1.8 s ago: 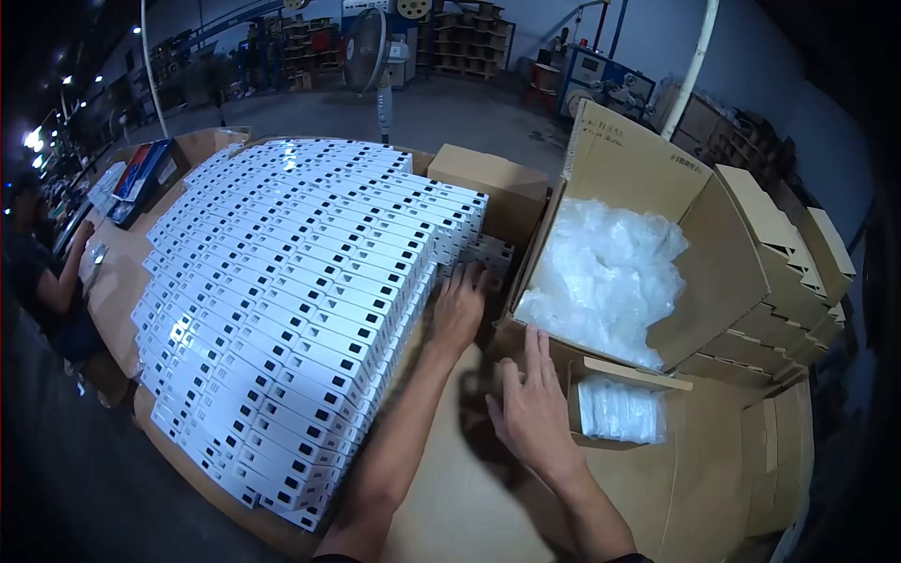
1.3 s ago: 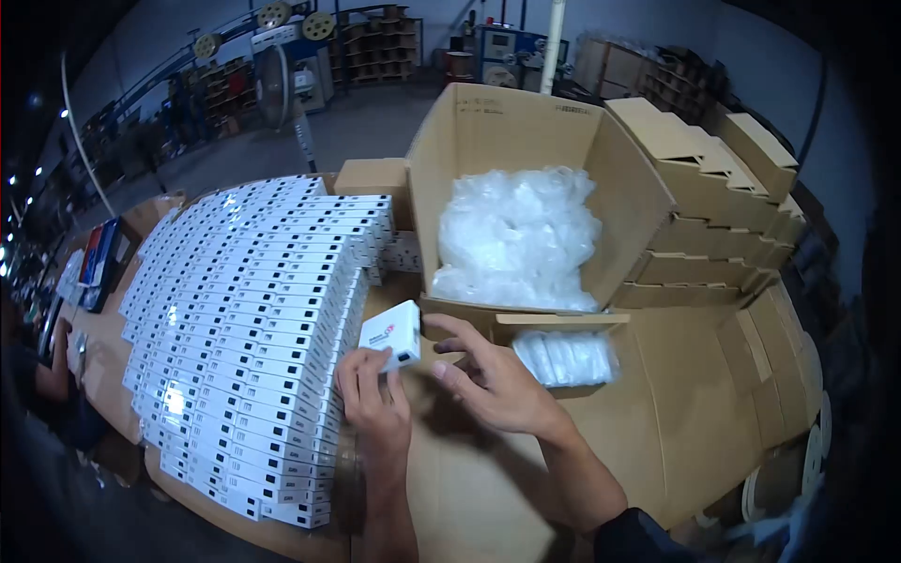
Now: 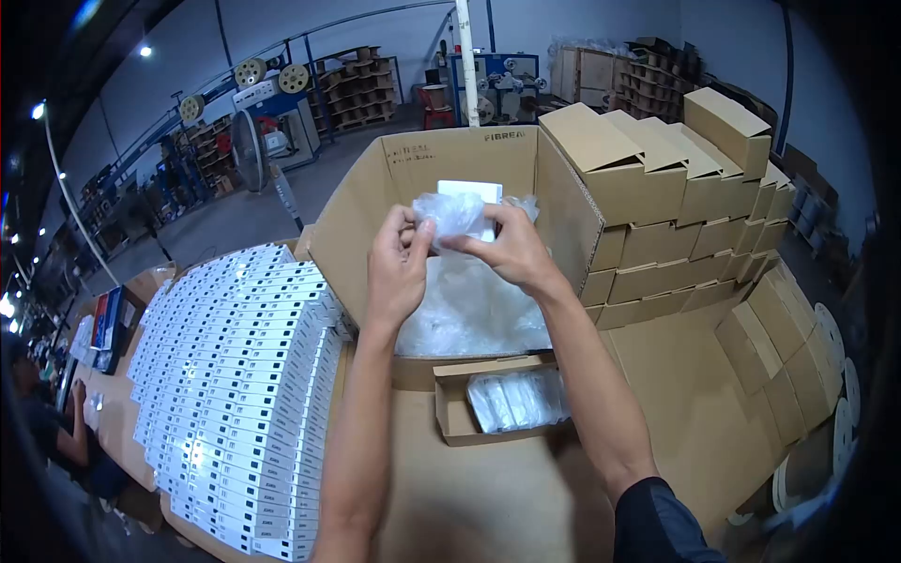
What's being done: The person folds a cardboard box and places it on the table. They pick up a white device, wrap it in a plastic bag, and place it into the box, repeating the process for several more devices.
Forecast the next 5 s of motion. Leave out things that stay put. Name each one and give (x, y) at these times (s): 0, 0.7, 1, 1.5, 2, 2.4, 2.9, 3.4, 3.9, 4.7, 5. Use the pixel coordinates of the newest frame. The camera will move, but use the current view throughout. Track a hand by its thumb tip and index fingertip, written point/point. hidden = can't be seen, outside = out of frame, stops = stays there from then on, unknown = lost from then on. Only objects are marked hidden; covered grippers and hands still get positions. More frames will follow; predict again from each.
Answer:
white square device: (469, 205) (513, 434) (518, 504) (531, 528) (517, 543) (532, 537) (523, 549) (483, 528) (468, 520) (471, 548) (478, 547)
clear plastic bag: (448, 218) (480, 495) (475, 526) outside (468, 562) (469, 548) (493, 550) (486, 551) (468, 542) (470, 549) (474, 548)
left hand: (427, 220)/(425, 228) (436, 485)/(442, 473) (418, 512)/(418, 501) (483, 550)/(478, 542) (434, 518)/(431, 502) (488, 560)/(463, 526) (491, 560)/(471, 533) (494, 561)/(471, 530) (439, 536)/(451, 514) (450, 551)/(458, 520) (449, 535)/(463, 529)
right hand: (446, 235)/(455, 228) (521, 449)/(499, 447) (504, 527)/(504, 521) (508, 552)/(515, 546) outside/(510, 557) (525, 555)/(522, 545) (544, 548)/(532, 556) (515, 536)/(489, 533) (511, 535)/(518, 502) (507, 532)/(511, 529) (512, 534)/(520, 522)

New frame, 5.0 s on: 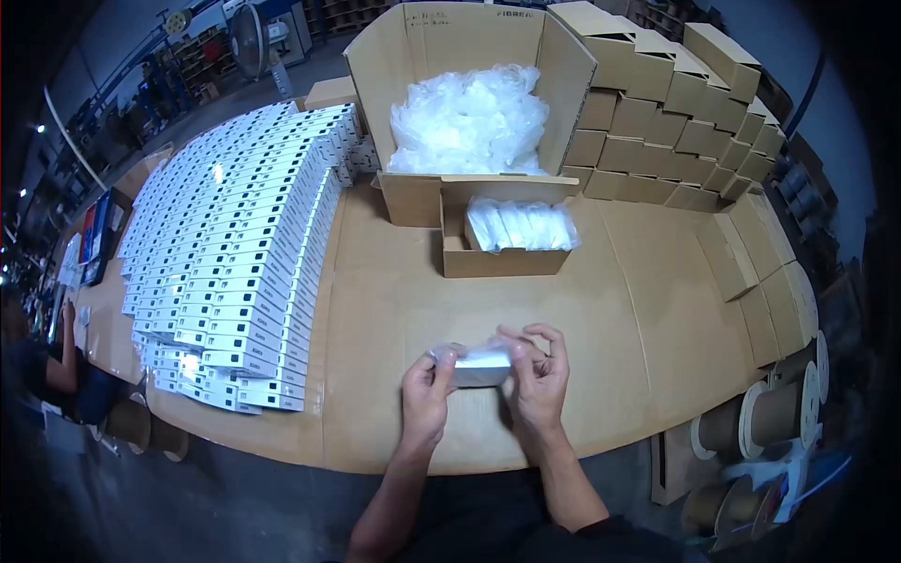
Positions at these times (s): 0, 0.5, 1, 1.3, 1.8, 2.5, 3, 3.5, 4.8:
white square device: (479, 367) (472, 371) (473, 369) (464, 341) (466, 212) (465, 228) stops
clear plastic bag: (476, 363) (470, 367) (473, 372) (463, 342) (464, 210) (466, 226) stops
left hand: (448, 355)/(461, 352) (426, 349)/(437, 342) (459, 377)/(463, 357) (455, 352)/(451, 315) (438, 296)/(446, 246) (447, 304)/(444, 249) (368, 271)/(357, 239) (374, 183)/(371, 154) (439, 228)/(426, 203)
right hand: (514, 349)/(521, 336) (485, 383)/(480, 359) (492, 378)/(488, 352) (495, 360)/(490, 345) (481, 237)/(486, 229) (473, 241)/(479, 239) (435, 275)/(451, 221) (388, 235)/(385, 196) (442, 176)/(427, 176)

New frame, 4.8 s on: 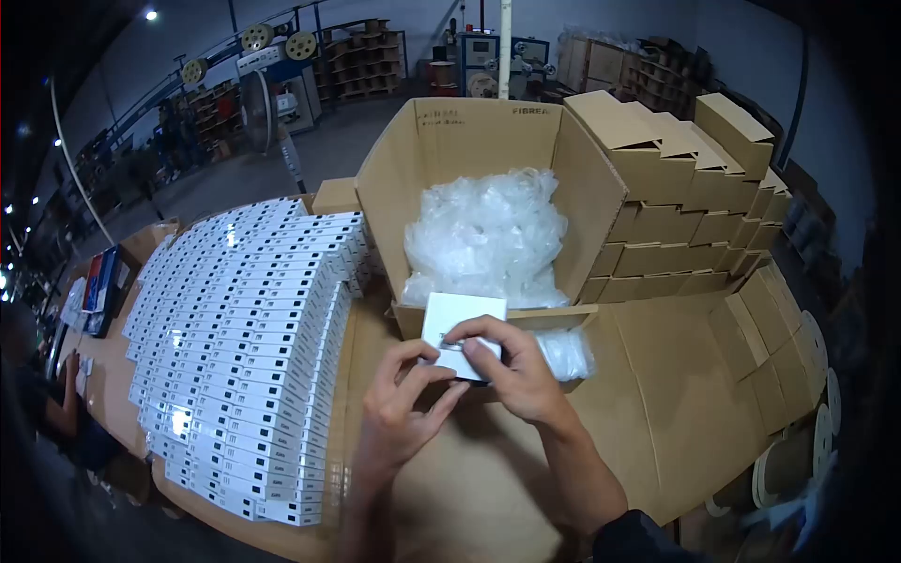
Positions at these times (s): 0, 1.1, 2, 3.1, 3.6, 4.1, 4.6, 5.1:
white square device: (463, 335) (538, 159) (570, 428) (548, 477) (566, 477) (532, 485) (509, 494) (484, 484)
clear plastic bag: hidden (452, 137) (525, 428) (475, 494) (489, 513) stops
left hand: (462, 393)/(449, 374) (444, 130)/(436, 119) (511, 454)/(509, 436) (480, 501)/(471, 485) (492, 520)/(478, 499) (493, 518)/(478, 496) (492, 520)/(478, 497) (460, 502)/(468, 486)
right hand: (466, 344)/(449, 341) (507, 170)/(519, 155) (525, 459)/(546, 455) (539, 501)/(536, 493) (574, 491)/(567, 496) (555, 501)/(539, 503) (517, 504)/(511, 498) (509, 471)/(510, 446)

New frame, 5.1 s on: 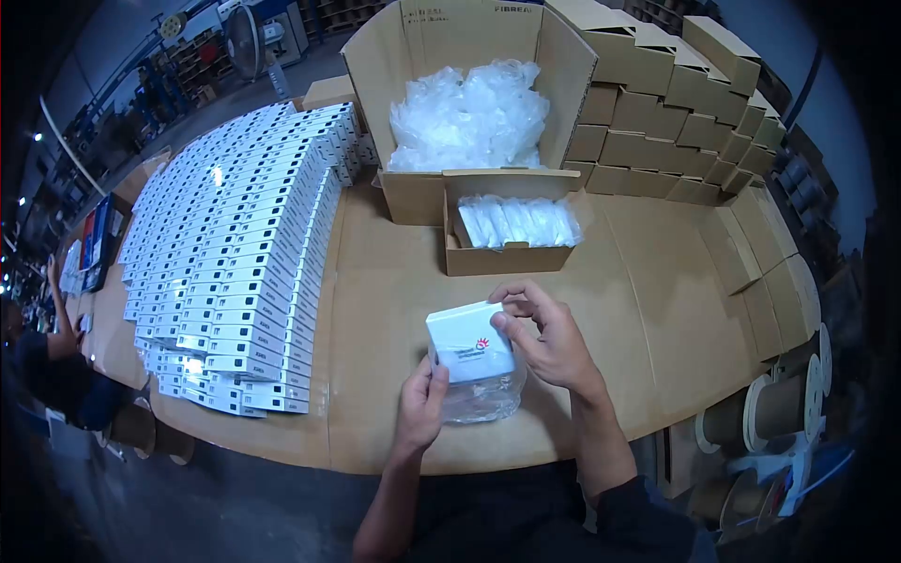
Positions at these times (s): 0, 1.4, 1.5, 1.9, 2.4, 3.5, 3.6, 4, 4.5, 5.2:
white square device: (470, 342) (485, 350) (480, 354) (472, 360) (470, 370) (483, 209) (472, 207) (456, 215) (453, 225) (454, 225)
clear plastic bag: (477, 377) (479, 343) (475, 349) (472, 356) (465, 363) (481, 206) (472, 204) (456, 212) (454, 223) (454, 223)
left hand: (446, 367)/(455, 353) (434, 348)/(430, 318) (455, 356)/(452, 328) (436, 342)/(452, 341) (432, 347)/(415, 315) (430, 270)/(440, 234) (425, 271)/(431, 236) (414, 282)/(426, 248) (405, 280)/(430, 248) (360, 208)/(364, 192)
right hand: (495, 318)/(495, 291) (489, 358)/(498, 328) (487, 359)/(486, 339) (504, 345)/(497, 328) (479, 386)/(475, 356) (494, 225)/(504, 220) (480, 226)/(488, 219) (455, 222)/(460, 208) (437, 271)/(453, 235) (387, 287)/(380, 263)

